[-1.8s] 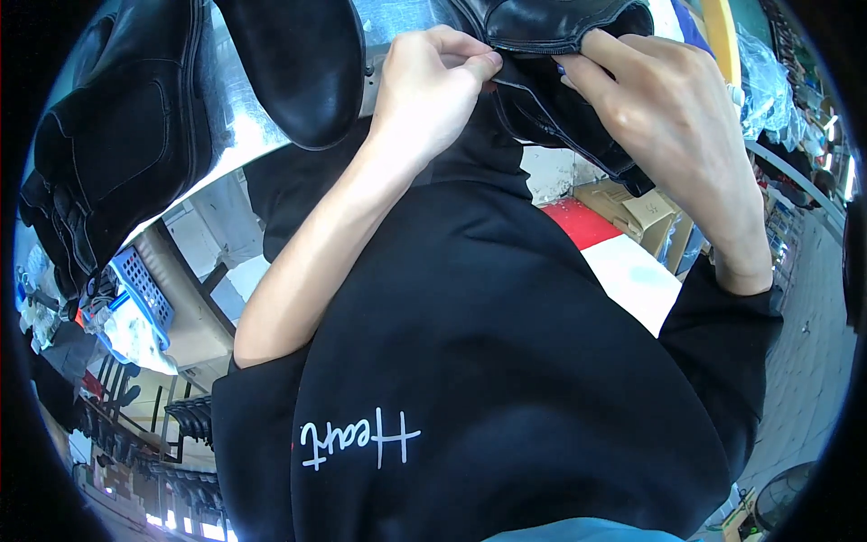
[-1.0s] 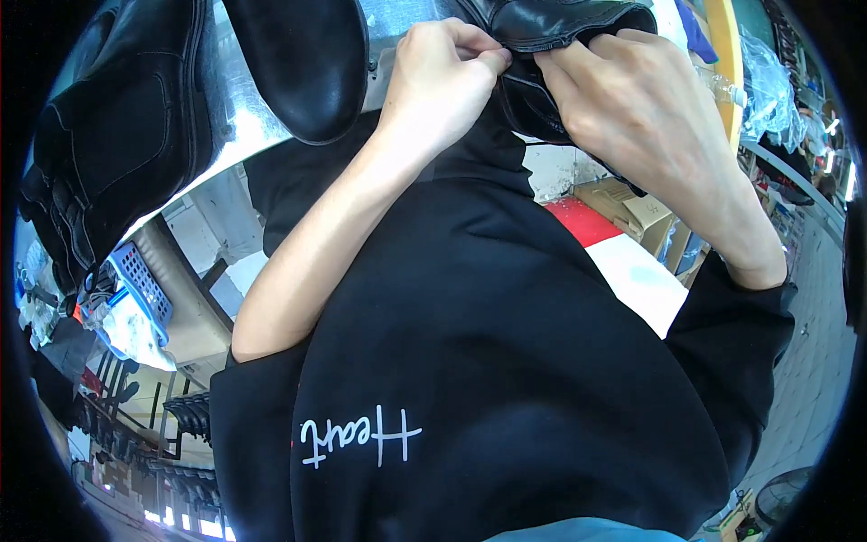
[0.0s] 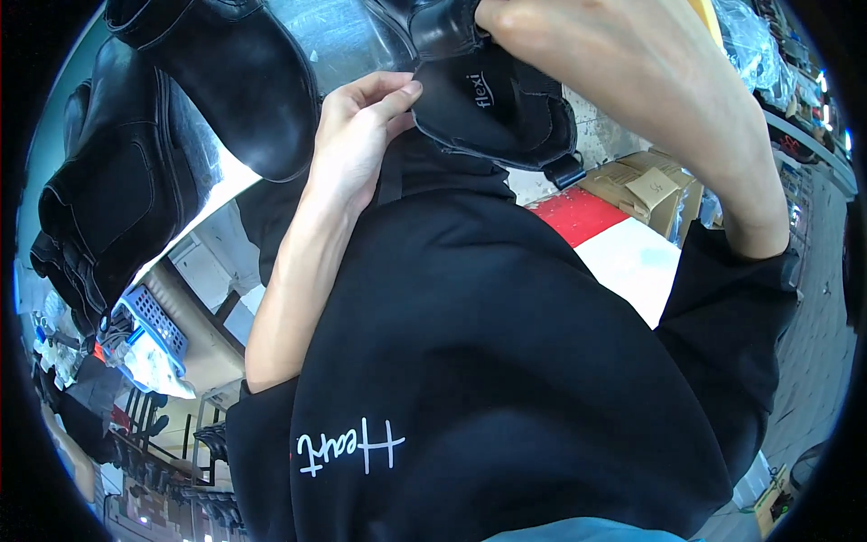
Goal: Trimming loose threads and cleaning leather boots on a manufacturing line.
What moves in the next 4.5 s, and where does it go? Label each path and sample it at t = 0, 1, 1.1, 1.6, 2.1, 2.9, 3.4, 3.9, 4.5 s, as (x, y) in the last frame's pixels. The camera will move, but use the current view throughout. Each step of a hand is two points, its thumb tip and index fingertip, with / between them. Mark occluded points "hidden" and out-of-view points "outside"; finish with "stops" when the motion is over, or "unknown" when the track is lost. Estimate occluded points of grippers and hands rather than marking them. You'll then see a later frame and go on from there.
black leather ankle boot: (474, 81) (442, 128) (440, 131) (452, 66) outside outside hidden outside outside
left hand: (417, 83)/(425, 83) (390, 101)/(400, 97) (393, 100)/(403, 97) (392, 85)/(405, 86) (469, 124)/(521, 49) unknown
right hand: (543, 51)/(574, 44) outside outside (681, 11)/outside (538, 13)/(520, 7) outside outside outside outside

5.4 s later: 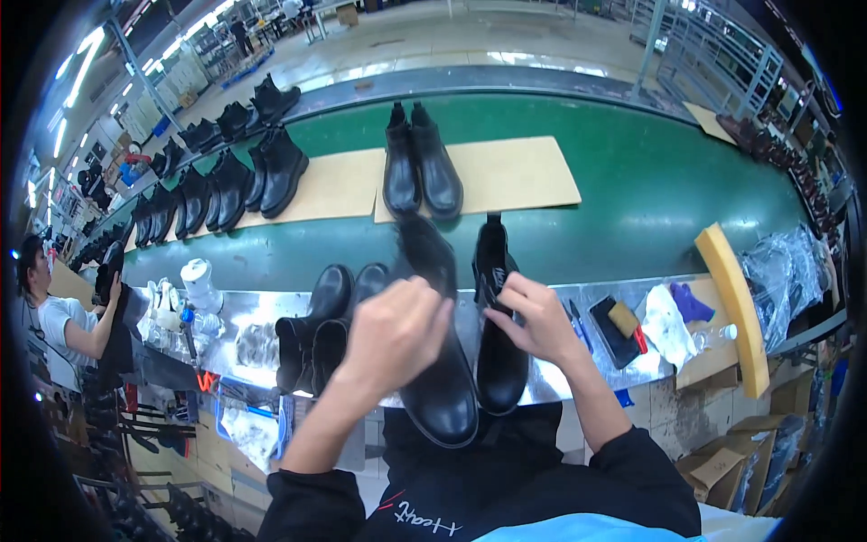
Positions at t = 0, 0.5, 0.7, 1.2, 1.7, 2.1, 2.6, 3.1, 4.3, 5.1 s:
black leather ankle boot: (501, 325) (510, 328) (514, 325) (514, 331) (503, 305) (383, 157) (341, 169) (350, 189) stops
black leather ankle boot: (436, 346) (464, 348) (466, 338) (467, 340) (460, 317) (340, 178) (300, 197) (308, 180) stops
black leather ankle boot: (401, 165) (401, 165) (401, 165) (401, 165) (401, 165) (401, 165) (401, 165) (401, 165) (516, 329) (514, 343)
black leather ankle boot: (436, 168) (436, 168) (436, 168) (436, 168) (436, 168) (436, 168) (436, 168) (436, 168) (486, 369) (466, 341)
left hand: (449, 307)/(431, 312) (480, 338)/(484, 321) (475, 320)/(488, 294) (490, 328)/(521, 296) (485, 280)/(479, 261) (356, 118)/(360, 96) (325, 148)/(331, 130) (407, 138)/(403, 117) (478, 344)/(477, 332) (442, 373)/(432, 348)
right hand: (493, 314)/(510, 307) (521, 322)/(522, 301) (533, 320)/(546, 292) (529, 342)/(537, 312) (555, 321)/(543, 323) (536, 332)/(534, 334) (535, 343)/(537, 343) (533, 343)/(535, 342) (510, 410)/(533, 394) (515, 408)/(536, 372)

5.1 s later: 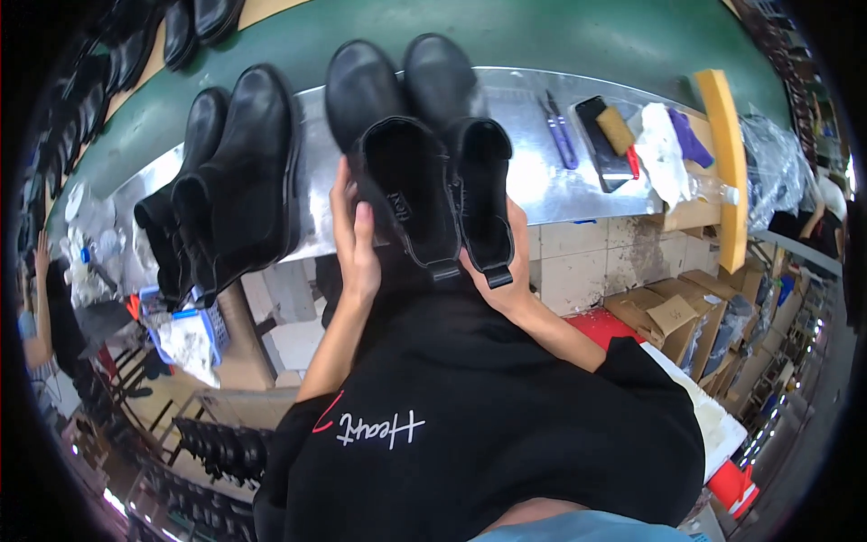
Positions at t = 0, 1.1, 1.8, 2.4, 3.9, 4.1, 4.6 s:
black leather ankle boot: (463, 146) (485, 158) (485, 170) (521, 169) stops
black leather ankle boot: (390, 152) (366, 196) stops
purple-handled thread snips: (558, 130) (553, 138) (516, 132) (565, 138) (514, 205) (513, 201) (562, 198)
left hand: (362, 204)/(344, 168) (499, 344)/(438, 239) (459, 234)/(446, 197) (510, 216)/(483, 203) (469, 203)/(464, 190) (469, 203)/(463, 190) (469, 210)/(469, 204)
right hand: (472, 239)/(500, 190) (550, 155)/(563, 133) (483, 174)/(494, 108) (533, 165)/(536, 133) (495, 207)/(515, 192) (493, 202)/(512, 195) (538, 211)/(549, 192)

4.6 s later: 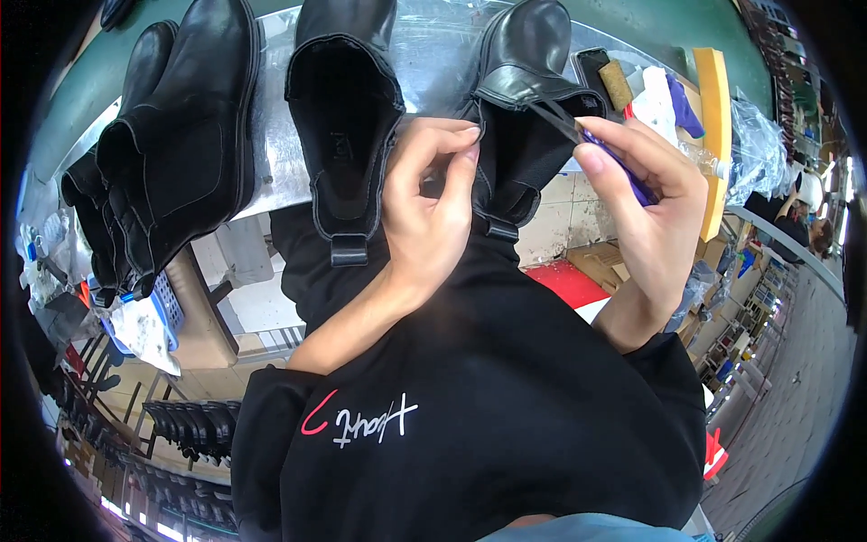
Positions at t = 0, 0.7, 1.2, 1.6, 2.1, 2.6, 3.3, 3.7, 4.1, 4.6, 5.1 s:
black leather ankle boot: (528, 108) (519, 106) (519, 110) (520, 112) (518, 123) (514, 130) (492, 132) (505, 125) (504, 123) (462, 88) (462, 88)
black leather ankle boot: (344, 115) (344, 115) (344, 115) (344, 115) (344, 115) (344, 115) (344, 115) (344, 115) (344, 115) (345, 140) (367, 132)
purple-handled thread snips: (593, 146) (540, 173) (534, 173) (539, 168) (645, 164) (586, 89) (583, 59) (590, 54) (622, 62) (563, 92) (440, 90)
left hand: (472, 149)/(473, 142) (470, 171)/(474, 166) unknown
right hand: (570, 158)/(580, 138) (527, 183)/(553, 162) (515, 175)/(544, 155) (530, 171)/(549, 164) (618, 158)/(630, 136) (541, 97)/(559, 88) (538, 56)/(540, 78) (546, 69)/(545, 73) (585, 72)/(575, 75) (475, 95)/(519, 115) (453, 121)/(466, 93)

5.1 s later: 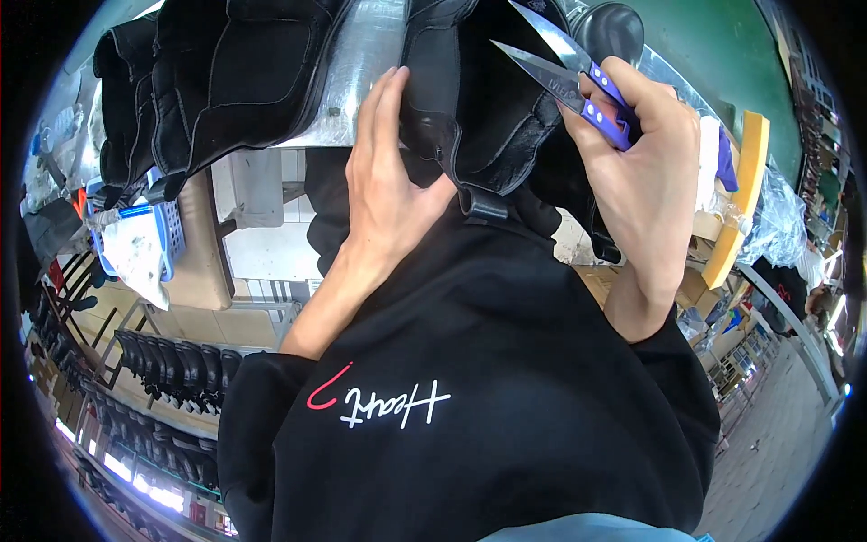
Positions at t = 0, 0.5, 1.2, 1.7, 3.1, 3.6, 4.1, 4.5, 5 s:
black leather ankle boot: (596, 81) (596, 81) (606, 113) (592, 77) (589, 99) (674, 126) (671, 121) (678, 131) (715, 143)
black leather ankle boot: (474, 92) (477, 88) (521, 79) (621, 6) (501, 71) (442, 11) (514, 6) outside outside
purple-handled thread snips: (576, 79) (603, 115) (647, 164) (642, 109) (602, 206) (706, 223) (704, 204) (706, 206) (721, 234)
left hand: (446, 156)/(408, 73) (450, 154)/(403, 74) (482, 185)/(456, 92) (599, 220)/(660, 189) (488, 162)/(454, 82) (322, 89)/(382, 41) (267, 63)/(452, 25) (271, 34)/(495, 4) (294, 90)/outside
right hand: (576, 111)/(601, 91) (575, 113)/(615, 138) (629, 146)/(612, 142) (632, 87)/(620, 105) (541, 175)/(588, 184) (708, 204)/(695, 176) (708, 192)/(688, 160) (709, 194)/(686, 157) (737, 229)/(722, 187)

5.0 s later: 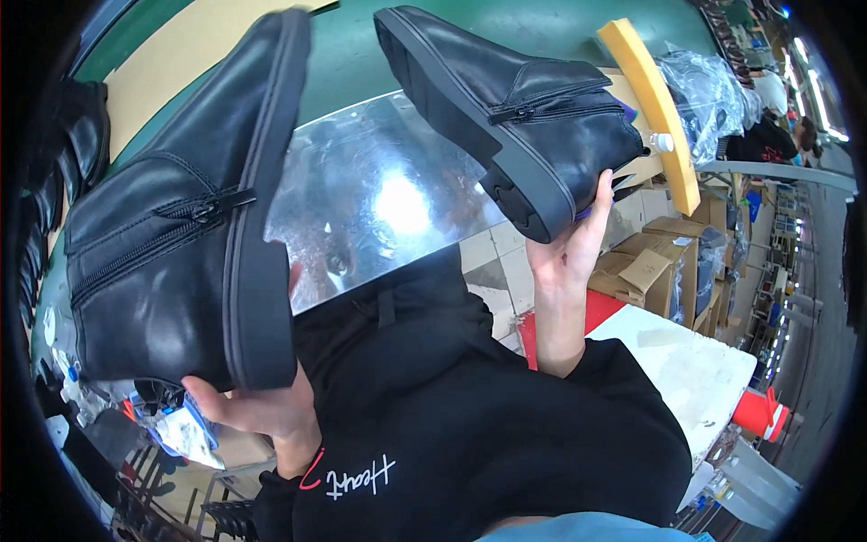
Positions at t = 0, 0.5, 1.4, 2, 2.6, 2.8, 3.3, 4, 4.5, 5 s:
black leather ankle boot: (528, 122) (537, 88) (335, 38) outside (169, 126) (133, 207) (68, 266) (92, 238) (93, 215) (104, 209)
black leather ankle boot: (196, 230) (292, 206) (159, 209) (159, 209) hidden hidden hidden hidden hidden hidden
purple-handled thread snips: (603, 196) (609, 204) (629, 229) (577, 178) outside hidden outside outside (377, 9) (362, 46)
left hand: (182, 375)/(213, 265) (327, 316)/(268, 301) (436, 248)/(269, 99) (369, 280)/(217, 140) (119, 373)/(97, 163) (125, 417)/(85, 178) (178, 443)/(46, 222) (219, 433)/(67, 228) (221, 388)/(72, 246) (233, 377)/(89, 254)
right hand: (614, 178)/(576, 150) (643, 174)/(599, 130) (615, 153)/(595, 201) (489, 101)/(556, 175) outside unknown

